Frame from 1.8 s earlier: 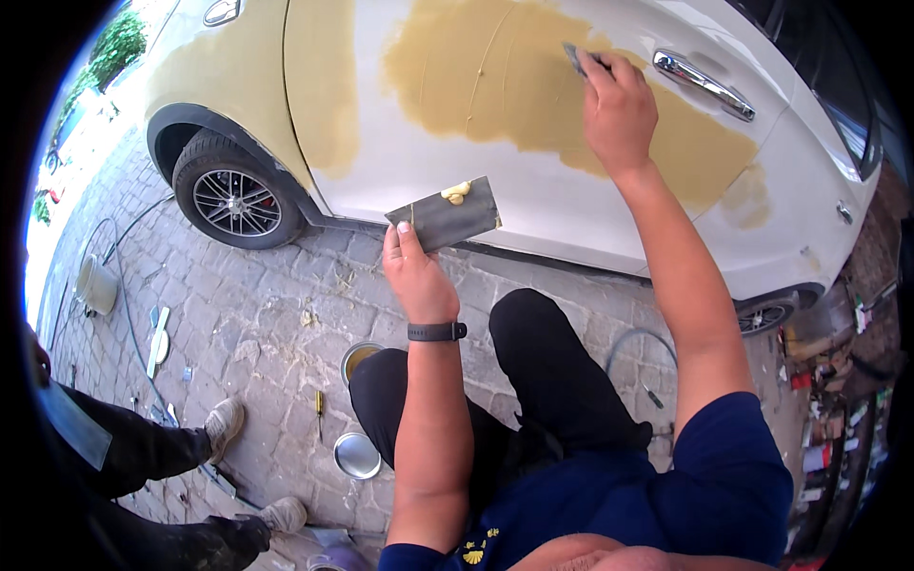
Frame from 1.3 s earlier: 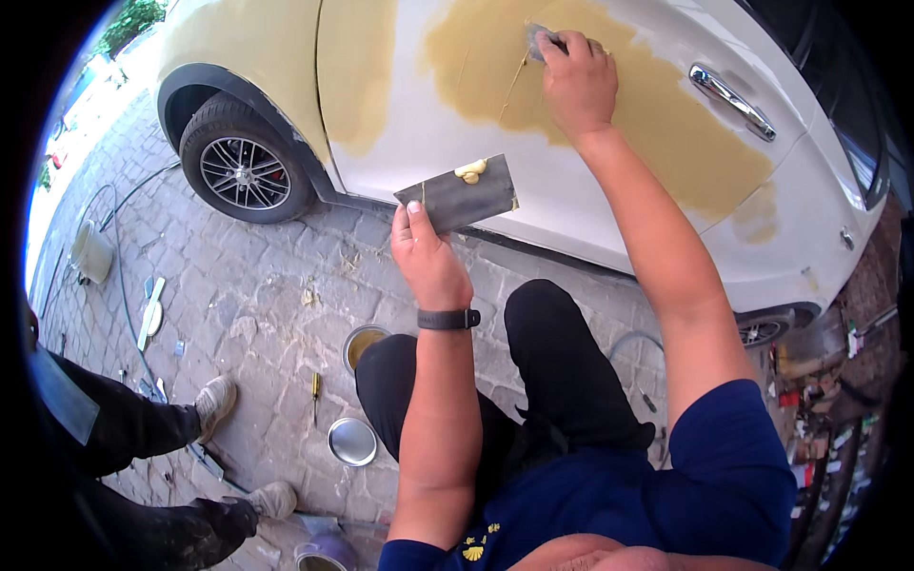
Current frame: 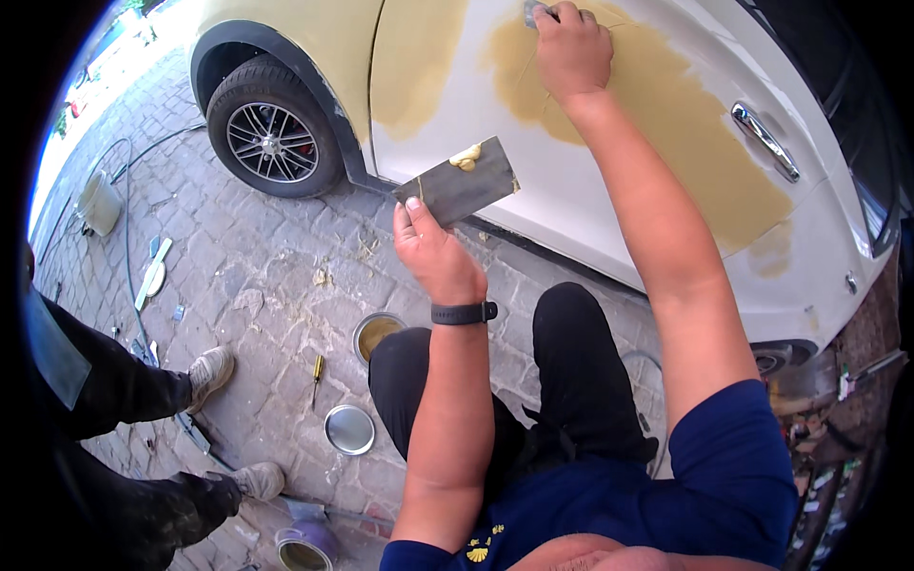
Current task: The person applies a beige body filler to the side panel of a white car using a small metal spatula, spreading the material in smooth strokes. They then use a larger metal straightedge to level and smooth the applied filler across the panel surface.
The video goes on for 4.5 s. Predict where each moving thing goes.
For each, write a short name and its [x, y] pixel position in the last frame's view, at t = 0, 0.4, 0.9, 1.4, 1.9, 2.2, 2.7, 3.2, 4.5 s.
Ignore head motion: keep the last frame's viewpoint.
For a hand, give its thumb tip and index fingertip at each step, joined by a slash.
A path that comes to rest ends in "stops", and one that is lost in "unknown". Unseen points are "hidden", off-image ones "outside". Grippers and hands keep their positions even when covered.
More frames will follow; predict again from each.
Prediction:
small metal filler spatula: [540, 14] [524, 106] [619, 67] [556, 53] [500, 176] [659, 85] [570, 96] [631, 87] [683, 227]
dark rectangular metal putty palette: [458, 184] [436, 182] [449, 185] [455, 188] [438, 190] [471, 192] [467, 194] [460, 199] [574, 218]
left hand: [409, 200]/[426, 190] [385, 203]/[402, 191] [399, 202]/[407, 192] [404, 204]/[419, 195] [390, 207]/[405, 196] [421, 198]/[439, 195] [418, 201]/[429, 194] [417, 203]/[422, 192] [542, 202]/[553, 197]
right hand: [544, 27]/[539, 16] [510, 124]/[500, 104] [626, 88]/[616, 66] [561, 71]/[552, 49] [510, 182]/[503, 171] [661, 103]/[654, 83] [559, 107]/[553, 88] [637, 110]/[630, 91] [689, 238]/[685, 222]

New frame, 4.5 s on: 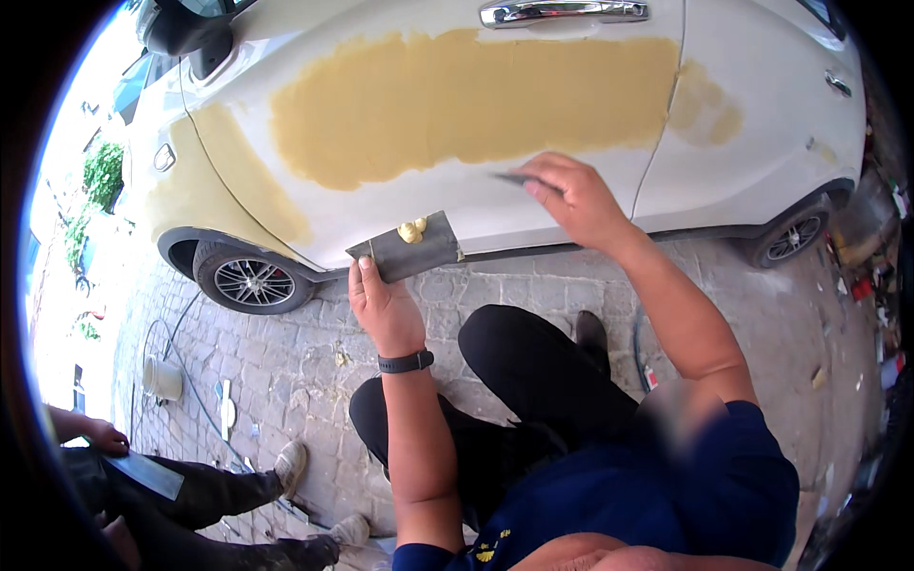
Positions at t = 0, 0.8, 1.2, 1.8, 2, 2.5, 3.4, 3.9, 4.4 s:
small metal filler spatula: [518, 180] [489, 47] [468, 39] [467, 165] [502, 196] [562, 233] [666, 64] [639, 58] [655, 54]
dark rectangular metal putty palette: [406, 248] [428, 252] [424, 253] [409, 261] [410, 262] [505, 247] [542, 230] [530, 242] [537, 235]
left hand: [361, 261]/[377, 246] [388, 260]/[403, 251] [384, 262]/[401, 255] [369, 272]/[384, 262] [372, 267]/[388, 259] [463, 230]/[478, 236] [509, 240]/[515, 255] [492, 250]/[503, 261] [500, 242]/[509, 259]
right hand: [533, 185]/[518, 172] [505, 60]/[485, 42] [484, 56]/[465, 39] [464, 189]/[448, 177] [499, 215]/[484, 202] [575, 246]/[559, 230] [673, 83]/[666, 66] [641, 75]/[623, 59] [656, 68]/[639, 52]

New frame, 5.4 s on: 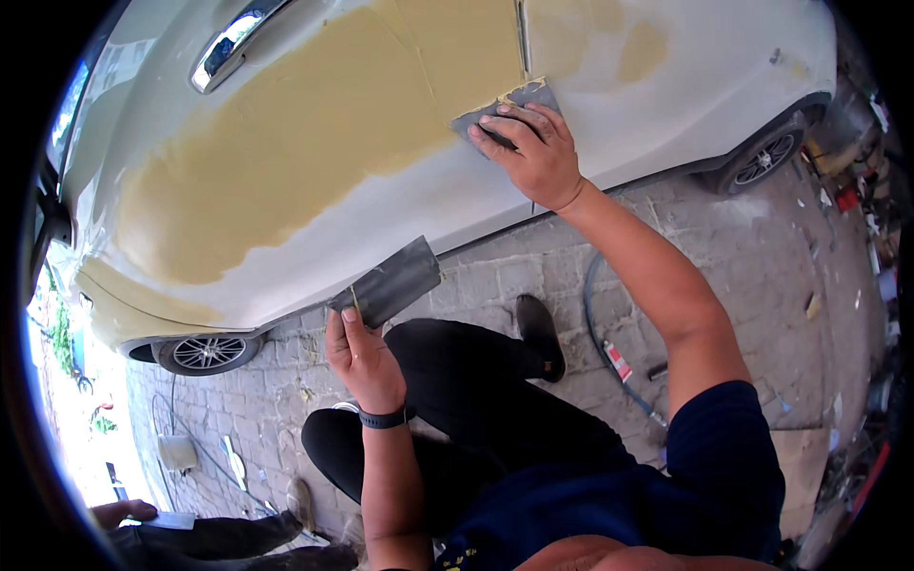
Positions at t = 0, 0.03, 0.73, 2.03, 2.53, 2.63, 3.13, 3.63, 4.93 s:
small metal filler spatula: [506, 117] [506, 122] outside [536, 184] [549, 221] [548, 207] outside outside [508, 253]
dark rectangular metal putty palette: [387, 284] [387, 284] [403, 267] [443, 274] [414, 243] [415, 232] [422, 266] [423, 271] [459, 289]
left hand: [347, 314]/[356, 306] [347, 314]/[356, 305] [358, 297]/[370, 286] [387, 270]/[402, 268] [360, 263]/[384, 272] [370, 265]/[392, 282] [391, 290]/[401, 304] [383, 297]/[397, 309] [406, 288]/[413, 281]
right hand: [490, 140]/[475, 134] [492, 145]/[477, 140] [463, 6]/outside [542, 203]/[527, 177] [558, 218]/[541, 202] [558, 195]/[543, 177] [557, 16]/outside outside [523, 263]/[498, 244]

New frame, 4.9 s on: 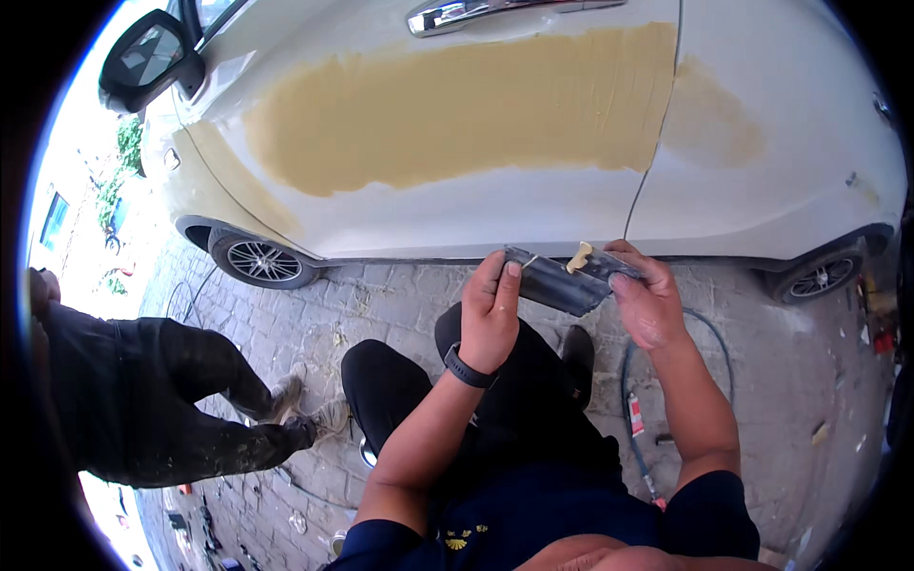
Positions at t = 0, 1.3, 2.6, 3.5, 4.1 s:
small metal filler spatula: [607, 266] [225, 321] [198, 464] [169, 322] hidden
dark rectangular metal putty palette: [554, 283] [227, 332] [197, 475] [170, 329] [163, 303]
long flexible metal straightedge: hidden hidden hidden [275, 209] [357, 208]
left hand: [514, 264]/[517, 263] [232, 370]/[232, 348] [210, 496]/[207, 494] [166, 385]/[163, 362] [156, 370]/[162, 348]
right hand: [615, 277]/[602, 256] [615, 336]/[605, 329] unknown

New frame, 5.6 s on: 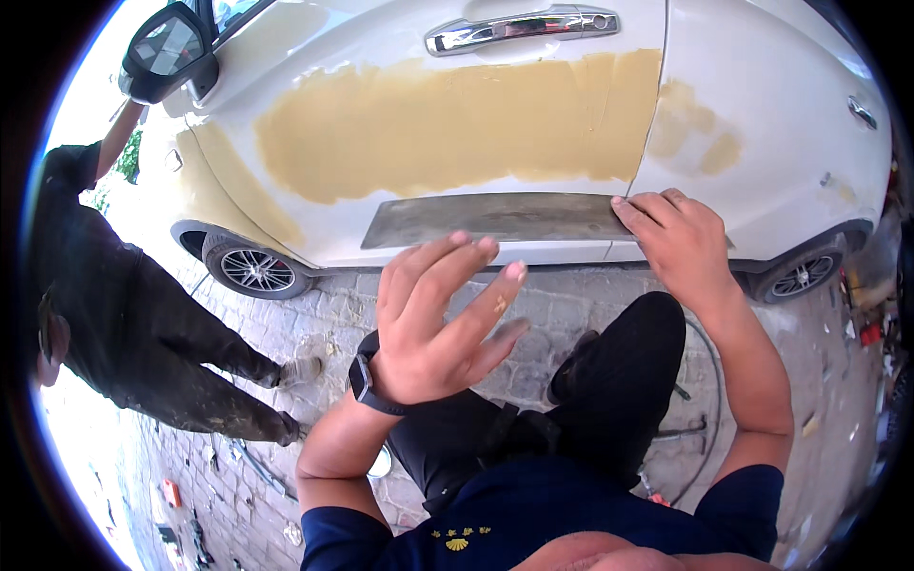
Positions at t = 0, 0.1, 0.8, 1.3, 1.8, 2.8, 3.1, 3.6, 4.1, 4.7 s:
long flexible metal straightedge: [543, 218] [548, 205] [546, 84] [557, 69] [524, 76] [547, 67] [552, 67] [517, 74] [534, 71] [544, 71]
left hand: [503, 315]/[512, 263] [500, 245]/[523, 192] [459, 118]/[501, 84] [460, 108]/[502, 75] [468, 106]/[503, 75] [437, 98]/[470, 72] [438, 99]/[473, 74] [447, 103]/[482, 76] [444, 108]/[480, 71] [435, 111]/[473, 72]
right hand: [641, 229]/[623, 205] [638, 205]/[617, 180] [628, 99]/[603, 76] [626, 86]/[600, 65] [639, 92]/[597, 62] [596, 93]/[575, 72] [595, 93]/[573, 71] [613, 97]/[585, 71] [604, 94]/[579, 71] [598, 96]/[578, 73]

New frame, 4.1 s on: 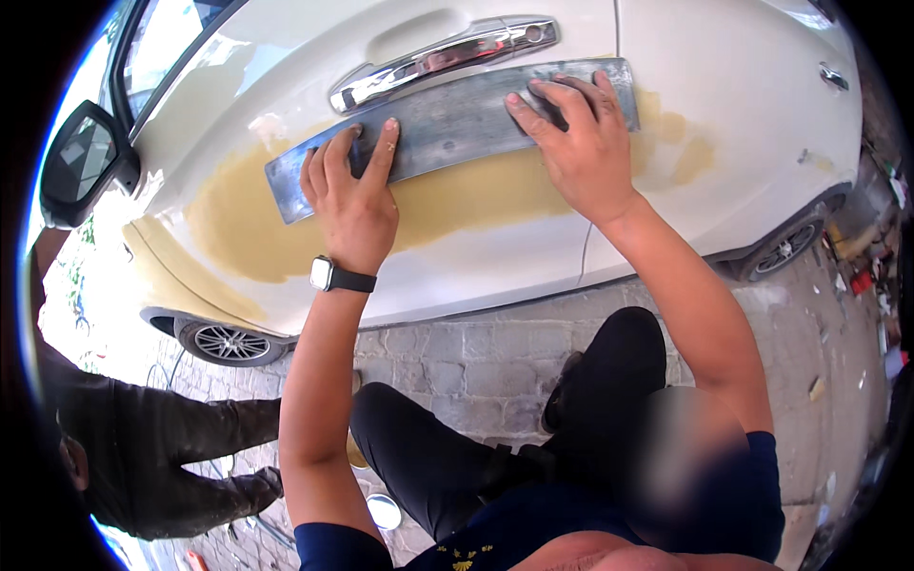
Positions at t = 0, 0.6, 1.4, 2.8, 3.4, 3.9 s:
long flexible metal straightedge: [450, 124] [452, 125] [440, 127] [449, 125] [443, 131] [470, 169]
left hand: [365, 176]/[395, 126] [356, 182]/[387, 128] [338, 186]/[357, 143] [336, 190]/[360, 141] [339, 196]/[366, 143] [362, 226]/[387, 180]
right hand: [546, 122]/[511, 102] [539, 126]/[509, 105] [557, 122]/[516, 100] [546, 124]/[507, 108] [551, 128]/[508, 111] [559, 168]/[520, 155]

